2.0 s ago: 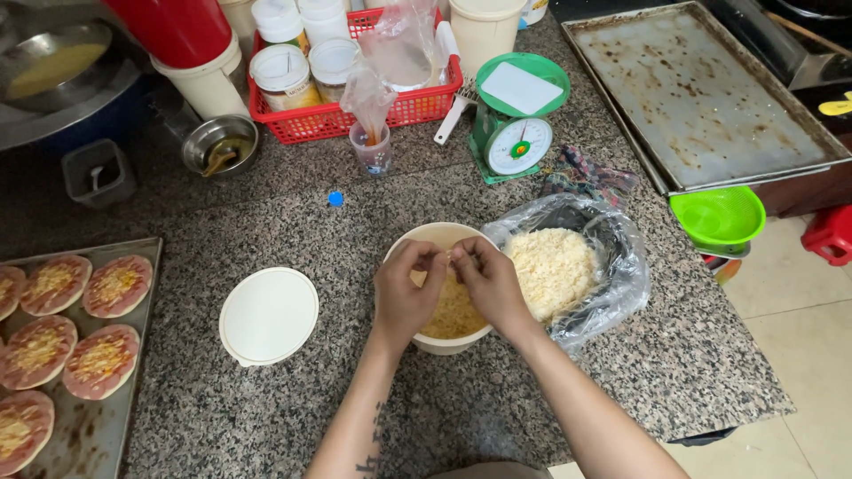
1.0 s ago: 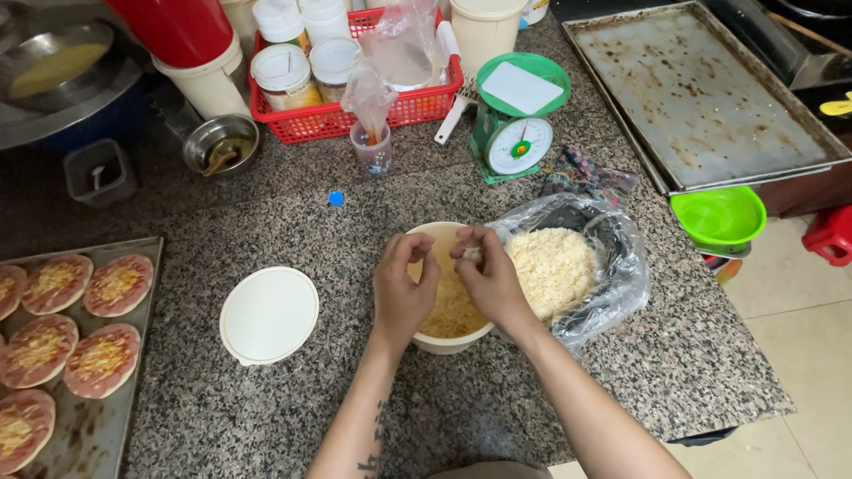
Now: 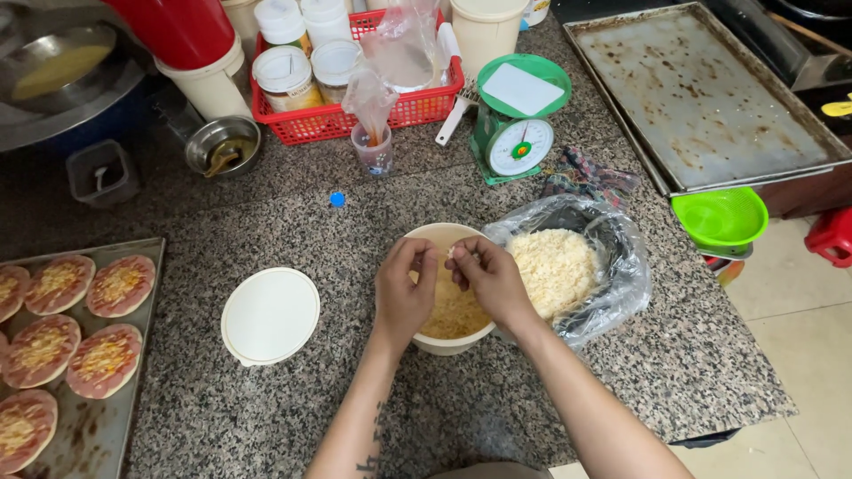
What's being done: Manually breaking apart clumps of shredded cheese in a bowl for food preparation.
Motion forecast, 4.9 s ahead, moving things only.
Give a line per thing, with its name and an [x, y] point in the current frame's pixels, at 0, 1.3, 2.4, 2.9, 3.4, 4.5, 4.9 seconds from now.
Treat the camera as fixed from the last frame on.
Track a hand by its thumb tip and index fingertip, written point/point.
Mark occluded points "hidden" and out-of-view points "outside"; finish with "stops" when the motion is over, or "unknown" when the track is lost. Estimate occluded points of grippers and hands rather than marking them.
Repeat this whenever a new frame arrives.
small clump of shredded cheese: [451, 251] [444, 257] [445, 258] [445, 255] [446, 250] [464, 264] [453, 257]
left hand: [433, 249]/[438, 255] [439, 253]/[446, 254] [440, 256]/[439, 262] [443, 256]/[443, 263] [446, 253]/[440, 247] [453, 270]/[451, 255] [447, 270]/[448, 259]
right hand: [458, 250]/[450, 256] [445, 259]/[445, 264] [449, 260]/[449, 264] [447, 259]/[447, 261] [453, 256]/[449, 259] [474, 240]/[460, 223] [460, 258]/[462, 221]

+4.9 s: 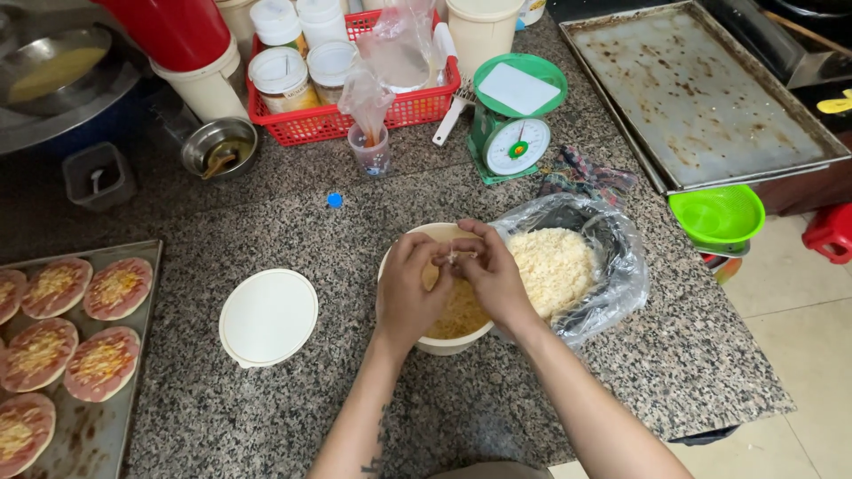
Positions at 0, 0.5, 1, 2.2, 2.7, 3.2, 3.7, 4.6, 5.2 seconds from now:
left hand: [446, 270]/[446, 258] [437, 256]/[442, 257] [438, 255]/[440, 260] [418, 247]/[424, 253] [444, 257]/[436, 255] [424, 247]/[433, 256] [435, 251]/[436, 257] [439, 254]/[440, 258] [450, 263]/[446, 262]
right hand: [458, 258]/[460, 220] [443, 260]/[443, 260] [444, 260]/[444, 263] [467, 247]/[459, 255] [461, 248]/[454, 255] [458, 249]/[453, 259] [449, 260]/[447, 263] [450, 257]/[449, 254] [454, 252]/[443, 241]

